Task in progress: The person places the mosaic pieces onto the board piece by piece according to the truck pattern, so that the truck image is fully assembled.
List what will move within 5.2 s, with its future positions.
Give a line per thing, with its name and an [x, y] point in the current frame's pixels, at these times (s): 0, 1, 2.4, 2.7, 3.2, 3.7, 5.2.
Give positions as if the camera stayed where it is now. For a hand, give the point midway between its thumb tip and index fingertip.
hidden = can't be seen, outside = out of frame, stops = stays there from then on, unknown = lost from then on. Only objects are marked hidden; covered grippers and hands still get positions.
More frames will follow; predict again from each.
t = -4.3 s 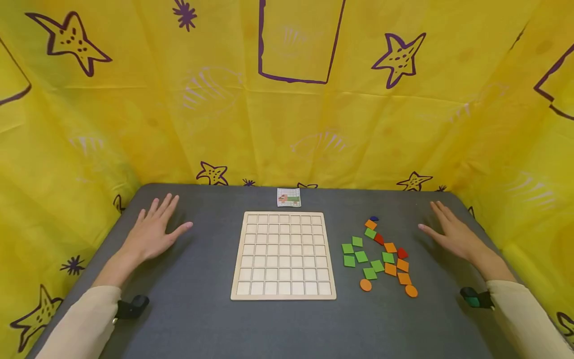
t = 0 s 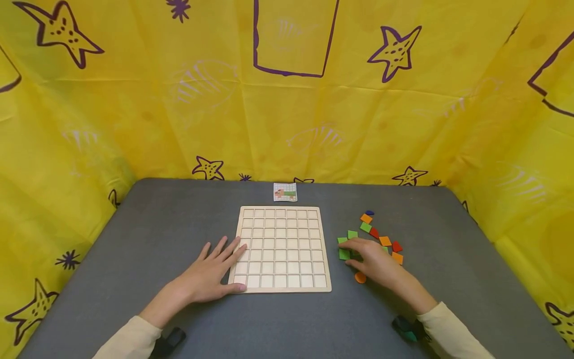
green square tile: [344, 254] [341, 254] [321, 243] [318, 242] stops
right hand: [339, 257] [336, 257] [315, 245] [312, 245] [309, 246] [311, 246] [340, 245]

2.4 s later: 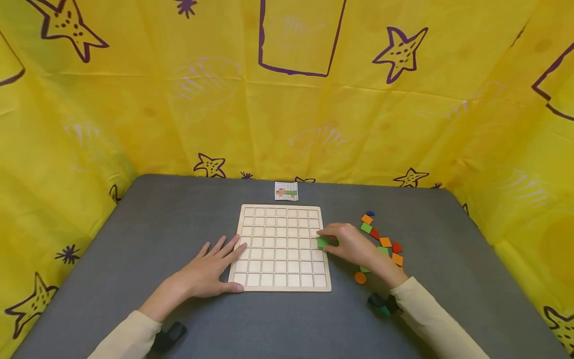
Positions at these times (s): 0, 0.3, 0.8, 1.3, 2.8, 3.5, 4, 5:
green square tile: [343, 242] [343, 242] [343, 242] [343, 242] [343, 242] [343, 242] [340, 243] [329, 249]
right hand: [316, 244] [313, 245] [310, 246] [312, 246] [340, 245] [339, 245] [336, 245] [324, 251]

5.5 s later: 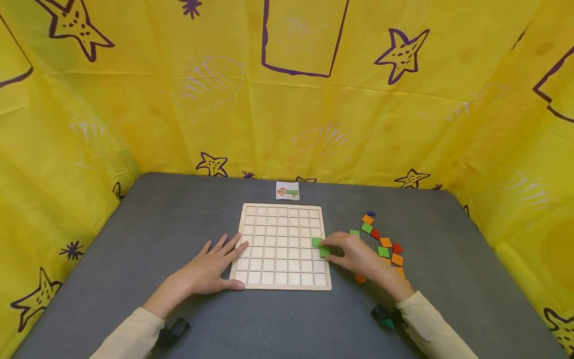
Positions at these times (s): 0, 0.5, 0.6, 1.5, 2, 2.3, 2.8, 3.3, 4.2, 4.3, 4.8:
green square tile: [354, 233] [354, 233] [354, 233] [354, 233] [354, 233] [354, 233] [354, 233] [354, 232] [349, 231] [347, 231] [337, 231]
right hand: [320, 255] [316, 256] [316, 256] [312, 258] [320, 250] [332, 243] [343, 236] [350, 236] [345, 231] [344, 231] [333, 232]

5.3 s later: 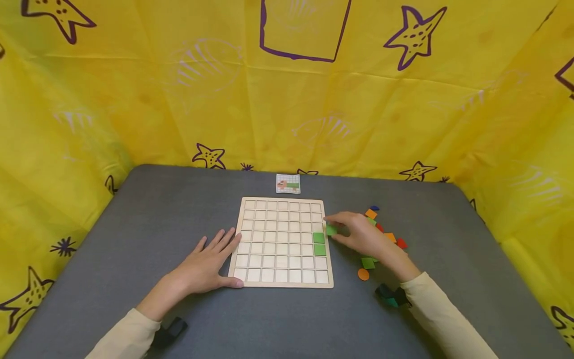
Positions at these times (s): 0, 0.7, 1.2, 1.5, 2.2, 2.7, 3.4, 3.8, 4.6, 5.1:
green square tile: [331, 230] [317, 235] [309, 237] stops
right hand: [325, 231] [310, 237] [302, 239] [300, 240] [300, 242] [302, 242] [324, 241] [340, 244] [357, 258] [363, 266]

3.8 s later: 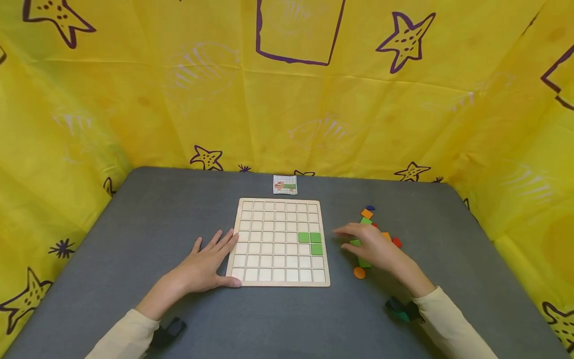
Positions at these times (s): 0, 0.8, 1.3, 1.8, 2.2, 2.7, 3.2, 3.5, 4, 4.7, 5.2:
green square tile: [364, 262] [364, 262] [364, 262] [364, 261] [363, 258] [352, 253] [338, 250] [331, 248] [317, 246] [306, 248] [304, 248]
right hand: [336, 243] [353, 257] [359, 265] [360, 265] [357, 261] [346, 254] [331, 252] [325, 251] [312, 249] [299, 252] [298, 252]

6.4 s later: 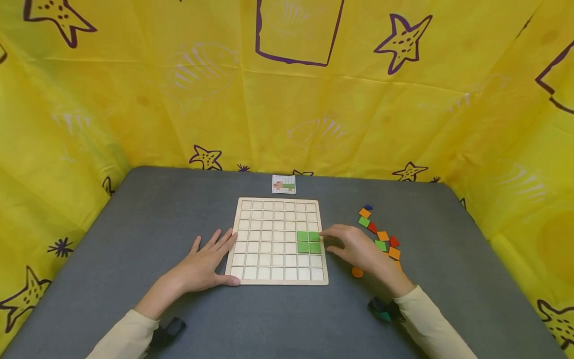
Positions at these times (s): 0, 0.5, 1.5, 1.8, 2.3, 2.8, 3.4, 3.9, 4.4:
green square tile: [355, 243] [355, 243] [352, 244] [344, 242] [329, 242] [315, 242] [304, 247] [299, 248] [294, 244]
right hand: [320, 245] [337, 244] [345, 245] [338, 243] [323, 244] [308, 247] [296, 251] [291, 251] [286, 247]

